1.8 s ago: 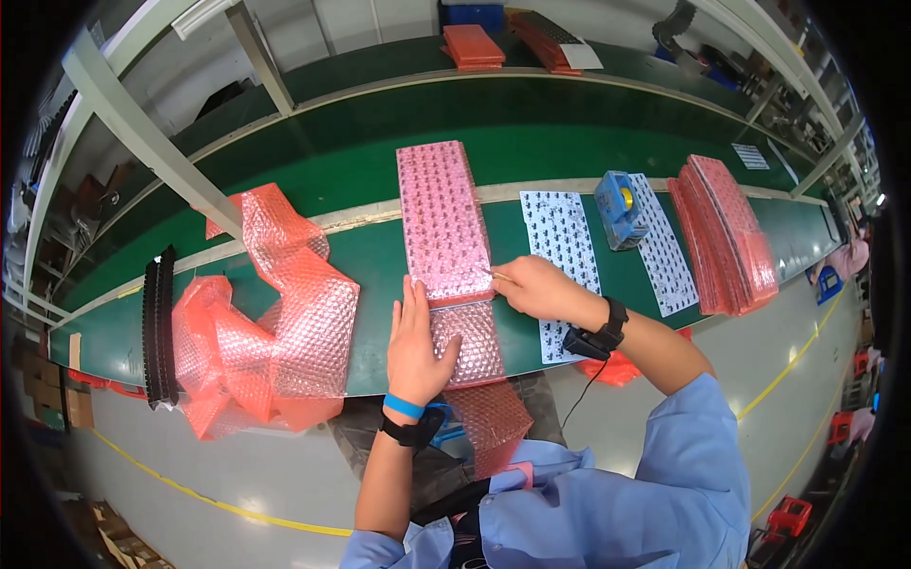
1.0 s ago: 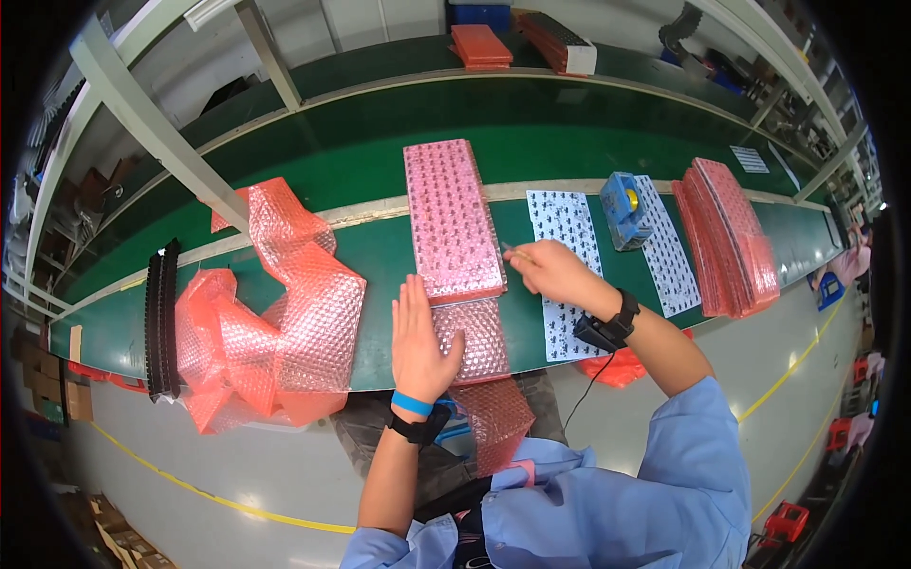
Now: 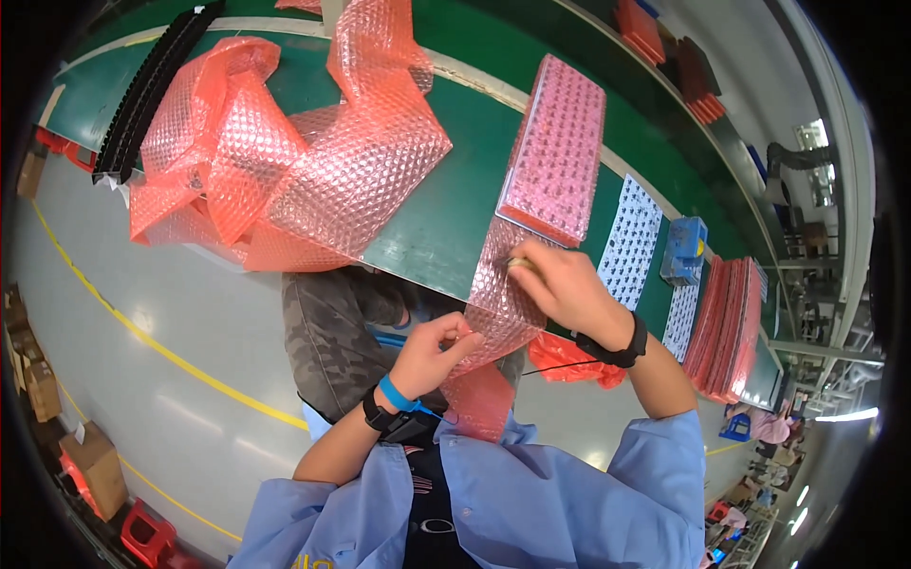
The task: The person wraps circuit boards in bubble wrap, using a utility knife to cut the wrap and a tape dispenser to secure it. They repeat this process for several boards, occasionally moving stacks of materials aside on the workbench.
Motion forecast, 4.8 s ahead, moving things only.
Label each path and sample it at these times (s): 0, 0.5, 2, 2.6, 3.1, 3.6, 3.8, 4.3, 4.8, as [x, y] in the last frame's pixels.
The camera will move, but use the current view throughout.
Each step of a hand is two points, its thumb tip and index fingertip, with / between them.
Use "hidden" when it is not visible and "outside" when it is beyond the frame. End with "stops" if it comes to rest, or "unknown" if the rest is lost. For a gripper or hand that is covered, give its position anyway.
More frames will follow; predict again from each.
utility knife with tan handle: [518, 263] [535, 204] [483, 278] hidden hidden hidden hidden [530, 258] [543, 323]
small piece of pink bubble wrap: [481, 381] [478, 380] [479, 369] [481, 370] [484, 370] [484, 373] [483, 374] [481, 358] [370, 328]
left hand: [477, 337]/[467, 345] [481, 335]/[474, 342] [482, 300]/[472, 329] [480, 288]/[476, 313] [477, 285]/[480, 284] [471, 286]/[475, 294] [473, 285]/[476, 296] [478, 329]/[477, 341] [338, 332]/[355, 311]
right hand: [520, 268]/[525, 255] [530, 220]/[534, 196] [495, 287]/[506, 284] [495, 282]/[506, 279] [514, 290]/[524, 287] [557, 310]/[567, 309] [570, 317]/[578, 315] [533, 266]/[536, 266] [510, 343]/[512, 308]

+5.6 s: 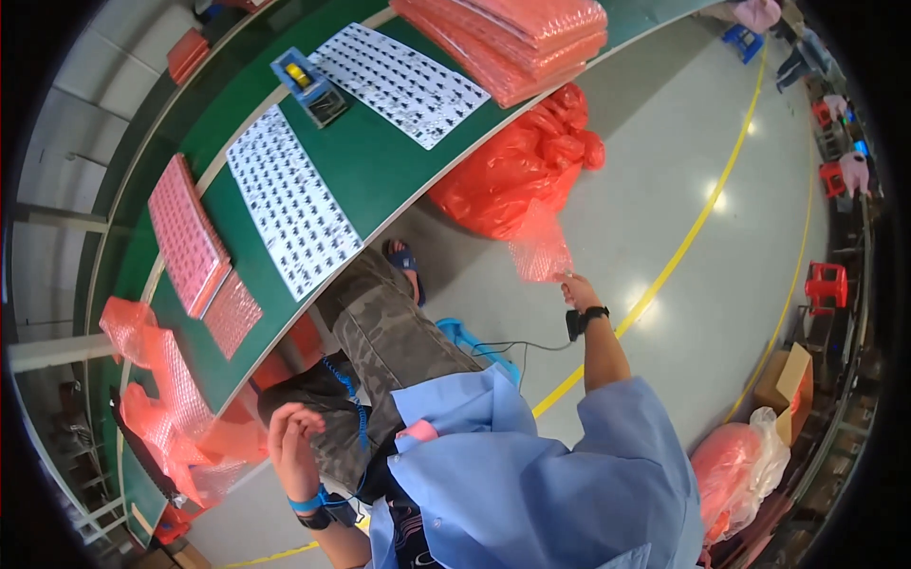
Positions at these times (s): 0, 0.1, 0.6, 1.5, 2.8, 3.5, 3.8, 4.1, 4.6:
utility knife with tan handle: hidden hidden hidden [427, 263] [361, 180] stops
stack of circuit boards in pink bubble wrap: [188, 236] [188, 236] [188, 236] [194, 237] [220, 269] stops
small piece of pink bubble wrap: [539, 245] [545, 241] [522, 275] [522, 275] hidden hidden hidden hidden hidden
left hand: [292, 420]/[297, 401] [286, 413]/[290, 398] [224, 367]/[215, 345] [246, 330]/[240, 323] [245, 329]/[229, 329] unknown
right hand: [558, 273]/[561, 278] [556, 264]/[556, 268] [546, 267]/[545, 272] [401, 283]/[397, 268] [352, 83]/[354, 72] [345, 70]/[353, 80] [348, 64]/[355, 76] [357, 67]/[363, 75] [349, 62]/[350, 65]

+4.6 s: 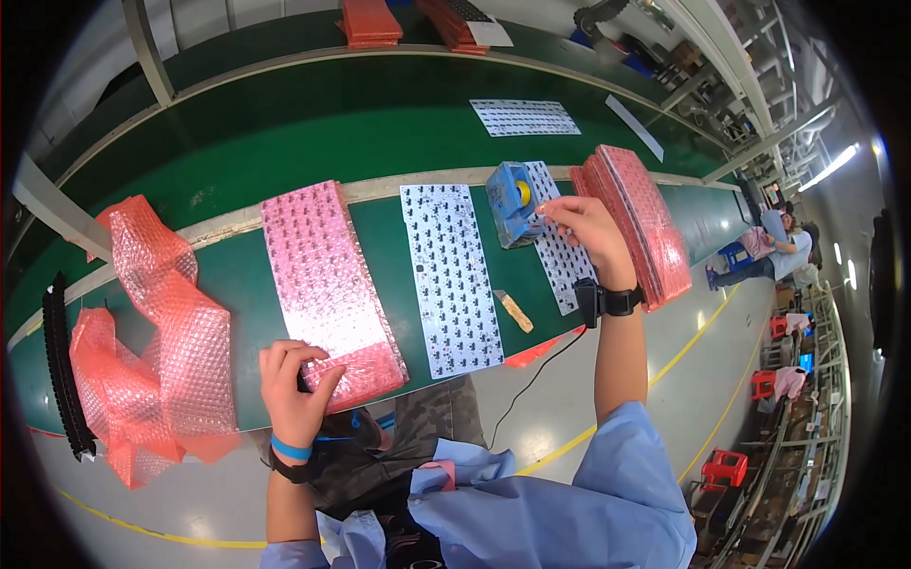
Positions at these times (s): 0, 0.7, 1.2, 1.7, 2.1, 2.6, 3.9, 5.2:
stack of circuit boards in pink bubble wrap: [330, 290] [331, 289] [317, 292] [297, 291] [300, 290] [305, 290] stops
left hand: [338, 371]/[321, 362] [337, 369]/[322, 361] [326, 374]/[323, 357] [321, 371]/[333, 366] [318, 370]/[330, 367] [320, 369]/[331, 367] stops
right hand: [549, 214]/[542, 212] [552, 212]/[546, 220] [547, 269]/[536, 284] [535, 267]/[522, 278] [522, 248]/[523, 249] [528, 244]/[527, 265] [519, 240]/[538, 232] [527, 237]/[527, 245]

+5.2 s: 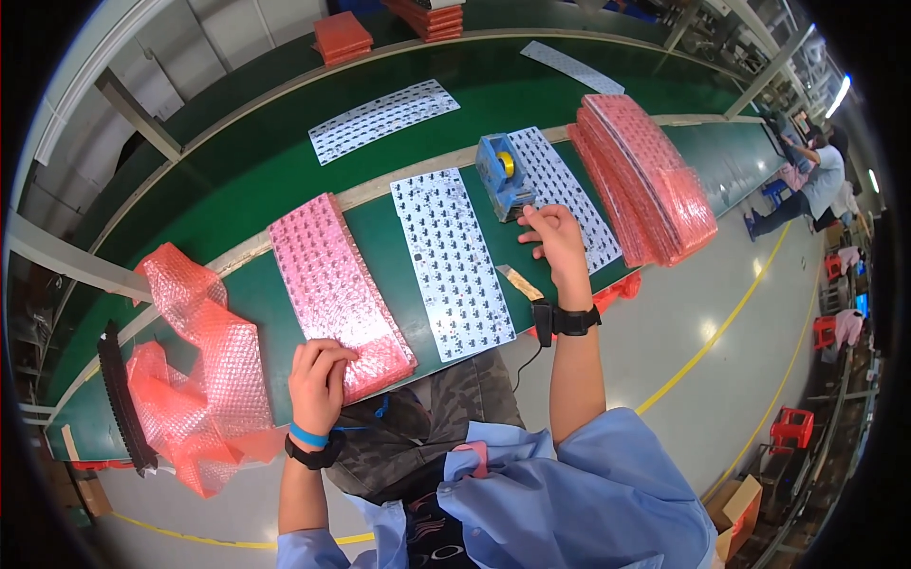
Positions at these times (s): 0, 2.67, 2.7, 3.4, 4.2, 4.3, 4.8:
white circuit board: [383, 119] [383, 119] [383, 119] [383, 119] [238, 181] [212, 228] [208, 387]
strip of clear tape: hidden [534, 219] [535, 219] [529, 227] [538, 231] [536, 233] [517, 233]
left hand: [344, 361]/[351, 358] [348, 360]/[351, 354] [349, 361]/[350, 354] [274, 207]/[279, 164] [224, 229]/[202, 151] [206, 303]/[165, 213] [227, 425]/[181, 403]
right hand: [529, 208]/[532, 216] [533, 231]/[536, 254] [534, 230]/[537, 254] [539, 256]/[526, 261] [546, 258]/[533, 259] [544, 257]/[531, 257] [530, 263]/[514, 259]

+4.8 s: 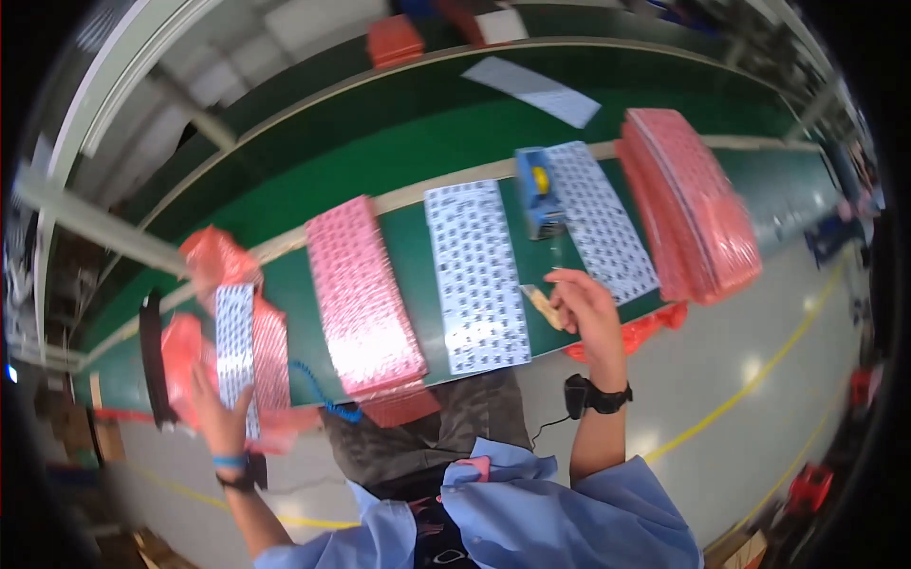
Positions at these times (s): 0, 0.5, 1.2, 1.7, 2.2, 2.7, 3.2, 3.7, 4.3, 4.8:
strip of clear tape: [557, 253] [558, 273] [553, 235] [556, 221] [560, 221] [560, 221] [583, 273] [460, 425] [452, 438] [377, 340]
left hand: [248, 393]/[209, 365] [559, 252]/[558, 245] [564, 272]/[563, 263] [549, 212]/[533, 208] [554, 215]/[533, 212] [557, 216]/[535, 212] [577, 261]/[571, 252] [469, 451]/[487, 445] [411, 409]/[415, 378] [386, 383]/[390, 348]
right hand: [565, 285]/[550, 280] [578, 291]/[557, 279] [560, 229]/[553, 236] [559, 229]/[554, 242] [558, 228]/[551, 234] [552, 229]/[550, 235] [596, 270]/[582, 274] [469, 420]/[459, 412] [455, 443]/[450, 428] [385, 342]/[383, 336]

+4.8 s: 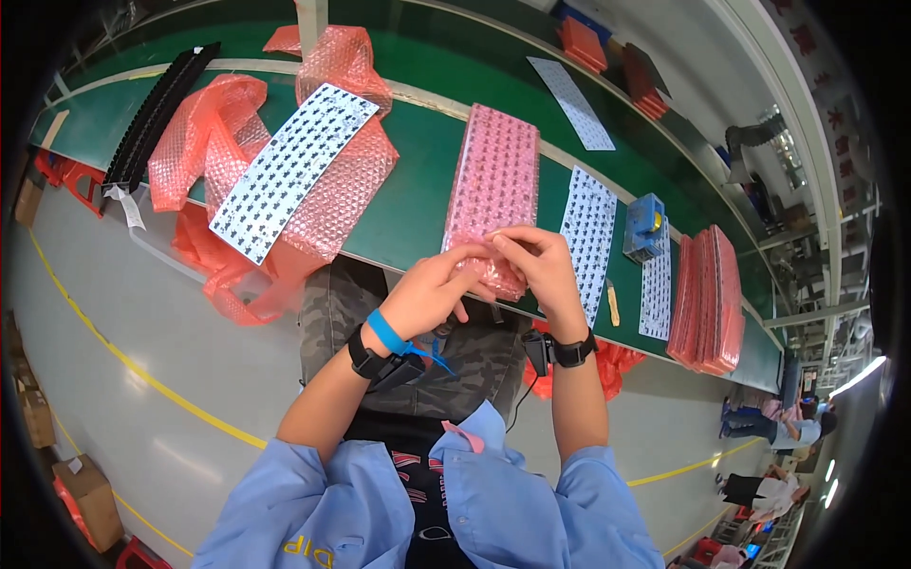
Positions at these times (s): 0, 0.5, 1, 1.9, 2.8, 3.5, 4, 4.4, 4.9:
strip of clear tape: [488, 239] [492, 232] [505, 219] [491, 233] [513, 217] [489, 246] [490, 259] [492, 251] [493, 220]
left hand: [477, 283]/[489, 255] [472, 270]/[475, 241] [478, 272]/[489, 246] [478, 248]/[471, 241] [481, 247]/[474, 241] [477, 244]/[471, 237] [479, 243]/[470, 239] [476, 249]/[487, 234] [482, 248]/[484, 231]
right hand: [500, 244]/[494, 239] [498, 238]/[497, 220] [507, 230]/[509, 209] [499, 239]/[500, 222] [516, 204]/[539, 188] [484, 286]/[493, 258] [496, 285]/[502, 278] [495, 308]/[503, 296] [501, 197]/[518, 200]

